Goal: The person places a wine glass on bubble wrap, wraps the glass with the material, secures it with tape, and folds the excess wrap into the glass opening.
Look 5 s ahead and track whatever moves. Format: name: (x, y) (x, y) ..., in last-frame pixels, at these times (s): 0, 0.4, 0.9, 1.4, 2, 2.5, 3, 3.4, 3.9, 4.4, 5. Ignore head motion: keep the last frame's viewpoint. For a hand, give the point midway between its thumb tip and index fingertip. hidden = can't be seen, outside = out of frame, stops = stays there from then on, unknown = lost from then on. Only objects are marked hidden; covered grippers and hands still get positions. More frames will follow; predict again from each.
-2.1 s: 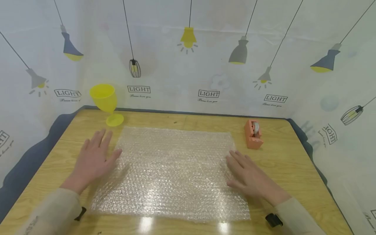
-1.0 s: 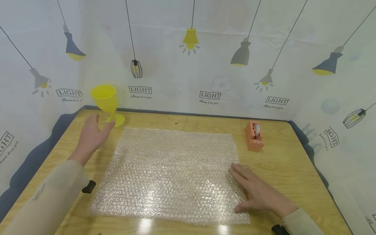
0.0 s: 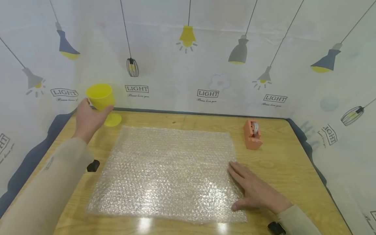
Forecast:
yellow plastic wine glass: (105, 103) (104, 103) (104, 103) (104, 103) (102, 105) (104, 110) (109, 115) (113, 118) (118, 121) (125, 125) (135, 127)
clear bubble wrap sheet: (171, 171) (171, 171) (171, 171) (171, 171) (171, 171) (171, 171) (171, 171) (169, 169) (166, 167) (162, 166) (160, 164)
left hand: (107, 103) (107, 99) (105, 96) (105, 96) (104, 97) (106, 102) (110, 107) (115, 111) (120, 114) (127, 118) (138, 122)

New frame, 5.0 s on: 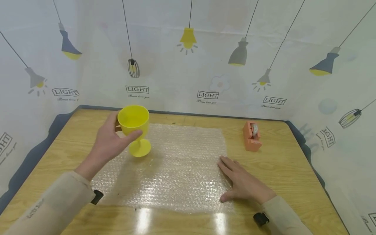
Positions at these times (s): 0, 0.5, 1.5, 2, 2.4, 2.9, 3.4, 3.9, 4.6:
yellow plastic wine glass: (136, 128) (145, 132) (161, 139) (171, 143) (178, 148) (187, 155) (196, 160) (204, 164) (210, 165)
left hand: (138, 122) (148, 126) (163, 132) (173, 136) (181, 142) (189, 147) (198, 152) (206, 153) (210, 150)

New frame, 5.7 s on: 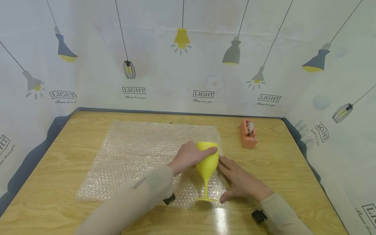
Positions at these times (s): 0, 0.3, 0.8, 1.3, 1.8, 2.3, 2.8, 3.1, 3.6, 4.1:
left hand: (206, 149) (208, 151) (208, 152) (209, 153) (209, 153) (209, 154) (208, 153) (207, 153) (199, 146) (199, 146)
right hand: (216, 177) (216, 177) (217, 177) (218, 175) (223, 163) (222, 158) (221, 160) (219, 160) (217, 160) (213, 159)

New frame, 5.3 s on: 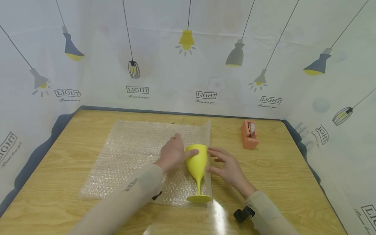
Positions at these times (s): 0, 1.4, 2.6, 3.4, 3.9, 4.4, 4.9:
yellow plastic wine glass: (197, 166) (190, 166) stops
left hand: (189, 144) (186, 145) (190, 155) (186, 154) stops
right hand: (206, 157) (193, 156) stops

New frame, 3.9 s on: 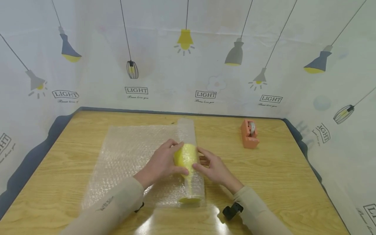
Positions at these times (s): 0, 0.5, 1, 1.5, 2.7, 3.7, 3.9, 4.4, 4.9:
yellow plastic wine glass: (187, 164) (189, 164) (188, 164) (186, 164) (182, 165) (177, 165) stops
left hand: (186, 155) (189, 155) (186, 156) (184, 156) (178, 156) (171, 157) (168, 153) (167, 154) (179, 160)
right hand: (195, 153) (196, 154) (195, 155) (192, 155) (187, 156) (179, 157) stops

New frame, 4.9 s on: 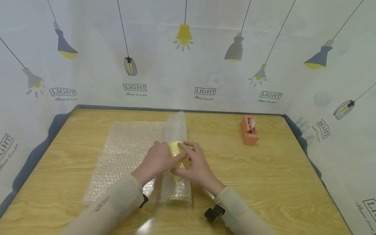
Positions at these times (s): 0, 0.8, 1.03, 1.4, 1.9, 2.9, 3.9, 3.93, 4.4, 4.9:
clear bubble wrap sheet: (147, 161) (146, 160) (150, 161) (158, 161) (159, 160) (160, 160) stops
left hand: (179, 158) (171, 156) (172, 154) (177, 158) (178, 154) (174, 153) (171, 156) (171, 156) (170, 155) (173, 156)
right hand: (176, 155) (181, 154) (183, 154) (186, 153) (188, 153) (186, 154) (186, 154) (185, 154) (184, 155) (181, 155)

